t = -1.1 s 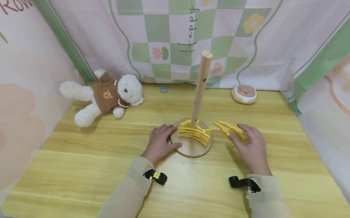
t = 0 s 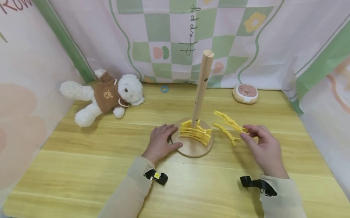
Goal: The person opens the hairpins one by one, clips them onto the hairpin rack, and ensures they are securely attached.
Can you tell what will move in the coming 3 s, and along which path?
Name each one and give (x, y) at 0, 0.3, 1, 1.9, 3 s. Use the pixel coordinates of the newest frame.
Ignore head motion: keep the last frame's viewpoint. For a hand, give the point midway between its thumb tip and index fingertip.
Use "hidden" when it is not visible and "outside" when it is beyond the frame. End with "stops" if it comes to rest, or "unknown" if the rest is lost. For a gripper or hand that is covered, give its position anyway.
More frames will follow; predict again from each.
yellow hairpin: (230, 122) (221, 123) (198, 127) stops

